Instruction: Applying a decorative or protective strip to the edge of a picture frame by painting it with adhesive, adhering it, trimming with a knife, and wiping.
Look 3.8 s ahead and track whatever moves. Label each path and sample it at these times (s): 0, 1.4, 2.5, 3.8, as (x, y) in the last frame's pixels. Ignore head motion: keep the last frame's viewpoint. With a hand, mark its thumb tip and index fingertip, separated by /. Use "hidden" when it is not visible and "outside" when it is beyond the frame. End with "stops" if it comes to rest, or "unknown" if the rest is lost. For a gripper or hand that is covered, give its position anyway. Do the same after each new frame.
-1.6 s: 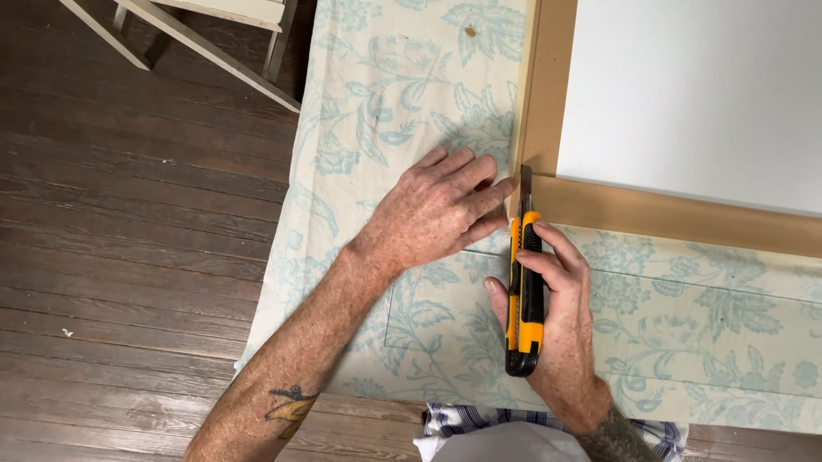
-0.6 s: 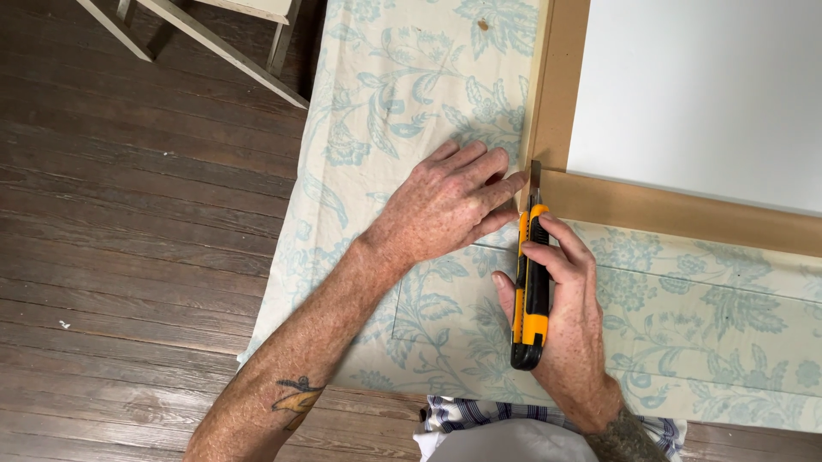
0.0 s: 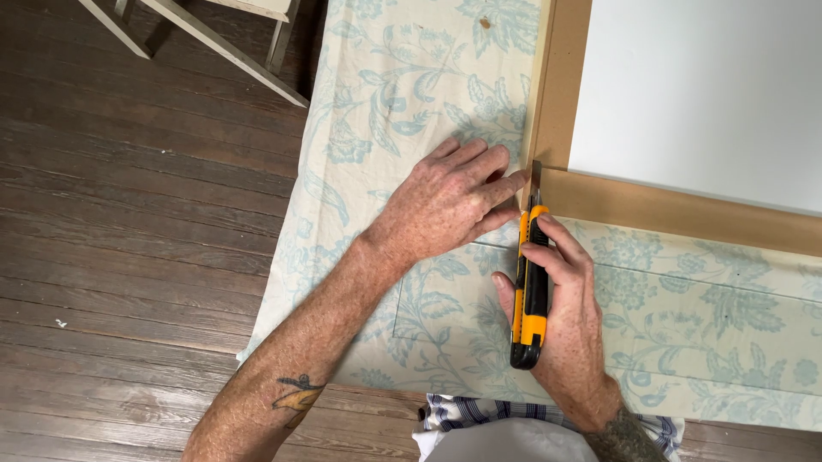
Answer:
yellow and black utility knife: (533, 276) (533, 300) (534, 322) outside
left hand: (520, 211)/(519, 172) (517, 207)/(522, 172) (516, 208)/(523, 171) (783, 342)/(730, 260)
right hand: (496, 282)/(533, 247) (497, 311)/(527, 273) (497, 334)/(532, 288) outside

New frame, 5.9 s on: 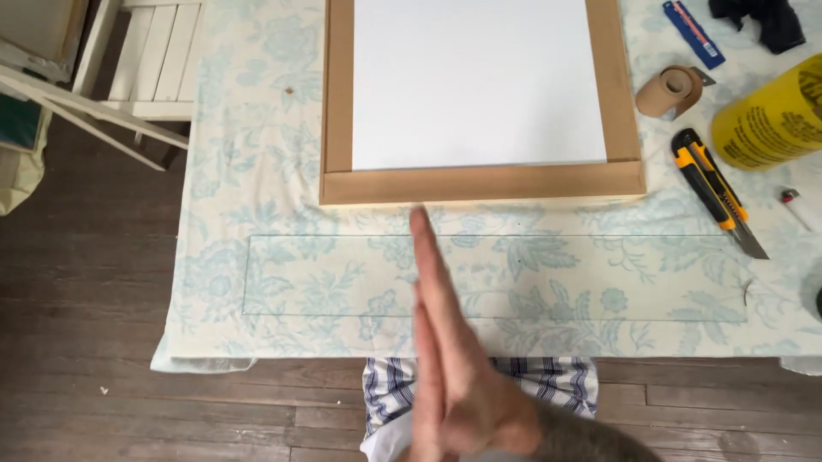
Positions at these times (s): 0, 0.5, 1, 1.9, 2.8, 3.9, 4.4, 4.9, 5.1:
left hand: (501, 339)/(443, 271) (253, 251)/(255, 180) (327, 228)/(321, 221) (327, 214)/(324, 213) (326, 214)/(321, 211) (321, 212)/(316, 213) (319, 209)/(311, 208) (323, 214)/(314, 198) (327, 213)/(326, 206)
right hand: (454, 433)/(417, 255) (518, 343)/(505, 316) (638, 201)/(647, 198) (626, 202)/(631, 195) (502, 203)/(502, 201) (369, 208)/(371, 205) (345, 210)/(344, 207) (342, 214)/(344, 207) (369, 213)/(373, 209)

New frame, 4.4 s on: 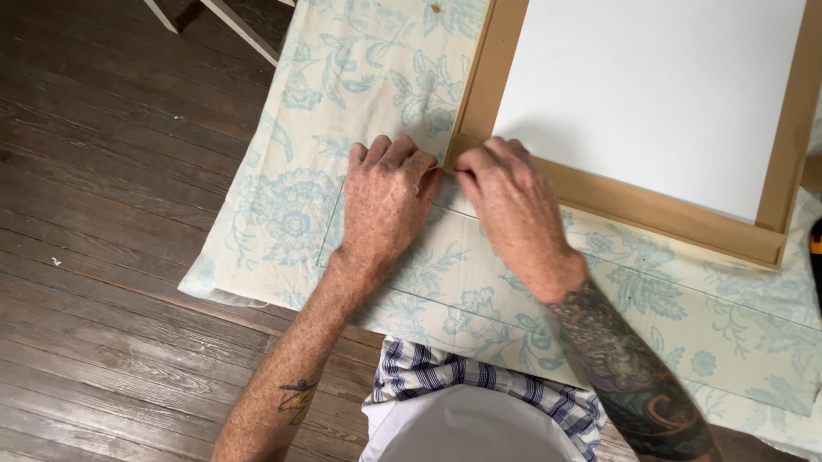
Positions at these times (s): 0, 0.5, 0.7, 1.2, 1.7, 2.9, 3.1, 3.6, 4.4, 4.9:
left hand: (437, 168)/(430, 165) (439, 175)/(438, 154) (444, 175)/(448, 167) (440, 180)/(448, 173) (441, 178)/(448, 175) (437, 178)/(439, 178) (439, 178)/(440, 176) (440, 177)/(443, 173) (427, 175)/(430, 159) (419, 175)/(419, 156)
right hand: (464, 178)/(464, 174) (453, 180)/(459, 173) (482, 188)/(489, 186) (588, 220)/(596, 221) (675, 244)/(680, 245) (754, 280)/(770, 276) (735, 276)/(754, 270) (663, 253)/(676, 243) (514, 198)/(517, 197) (461, 182)/(459, 173)

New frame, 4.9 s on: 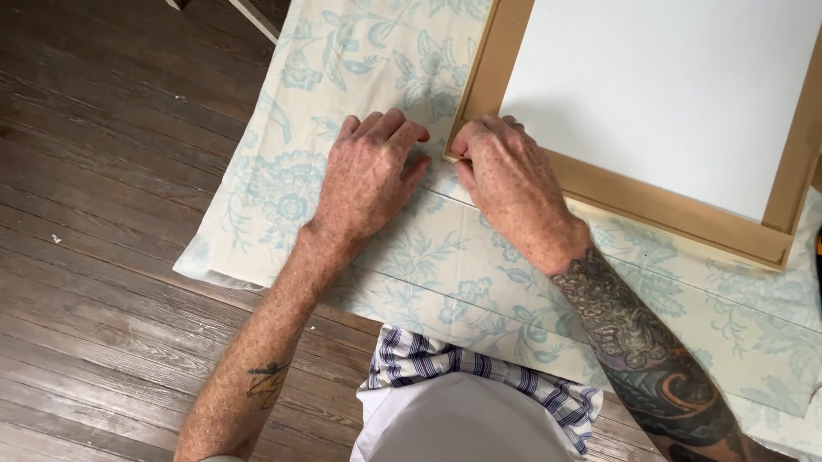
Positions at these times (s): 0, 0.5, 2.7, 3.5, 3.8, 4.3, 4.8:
black cloth: hidden hidden outside (681, 191) (654, 187) (526, 126) (500, 118)
left hand: (421, 159)/(421, 139) (438, 162)/(437, 146) (512, 214)/(519, 193) (517, 238)/(523, 198) (514, 241)/(515, 188) (516, 236)/(510, 192) (520, 234)/(507, 183)
right hand: (463, 168)/(462, 158) (462, 170)/(463, 159) outside (673, 238)/(631, 217) (633, 217)/(605, 205) (501, 164)/(476, 154) (479, 135)/(457, 132)

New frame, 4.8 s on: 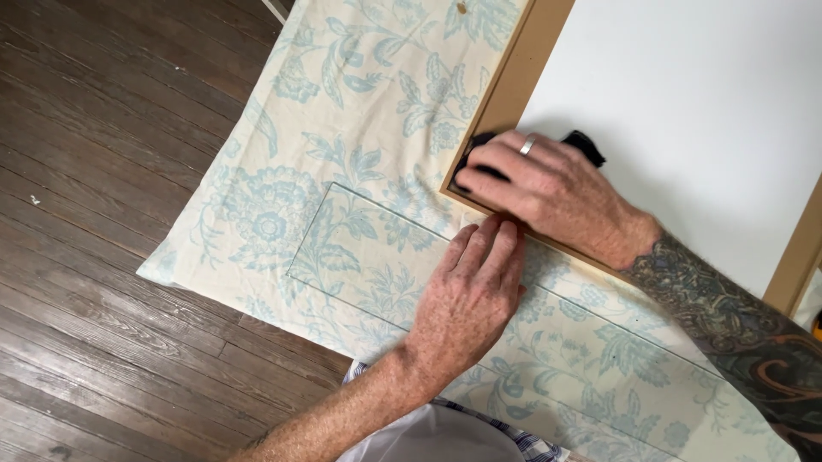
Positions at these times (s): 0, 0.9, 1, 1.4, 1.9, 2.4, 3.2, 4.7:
black cloth: (520, 159) (511, 158) (511, 158) (505, 171) (501, 159) (510, 167) (505, 173) (509, 134)
left hand: (523, 280)/(518, 227) (514, 268)/(516, 224) (511, 265)/(517, 223) (508, 265)/(521, 225) (547, 302)/(518, 230) stops
right hand: (494, 169)/(470, 164) (473, 183)/(455, 178) (467, 186)/(453, 181) (455, 183)/(455, 175) (462, 172)/(465, 167) (470, 179)/(459, 182) (459, 190)/(452, 178) (480, 142)/(475, 124)

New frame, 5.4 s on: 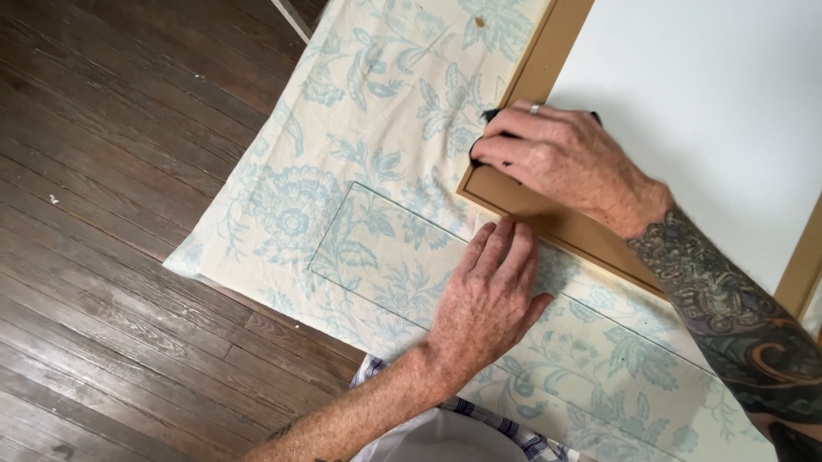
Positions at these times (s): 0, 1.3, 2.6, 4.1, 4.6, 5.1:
black cloth: (514, 135) (538, 109) (539, 158) (801, 310) outside outside
left hand: (554, 299)/(529, 235) (549, 299)/(528, 236) (547, 304)/(534, 237) (561, 283)/(541, 245) (658, 321)/(656, 269) (817, 332)/outside
right hand: (488, 156)/(480, 150) (504, 140)/(486, 133) (494, 207)/(481, 190) (802, 370)/(763, 342) outside (761, 398)/(807, 377)

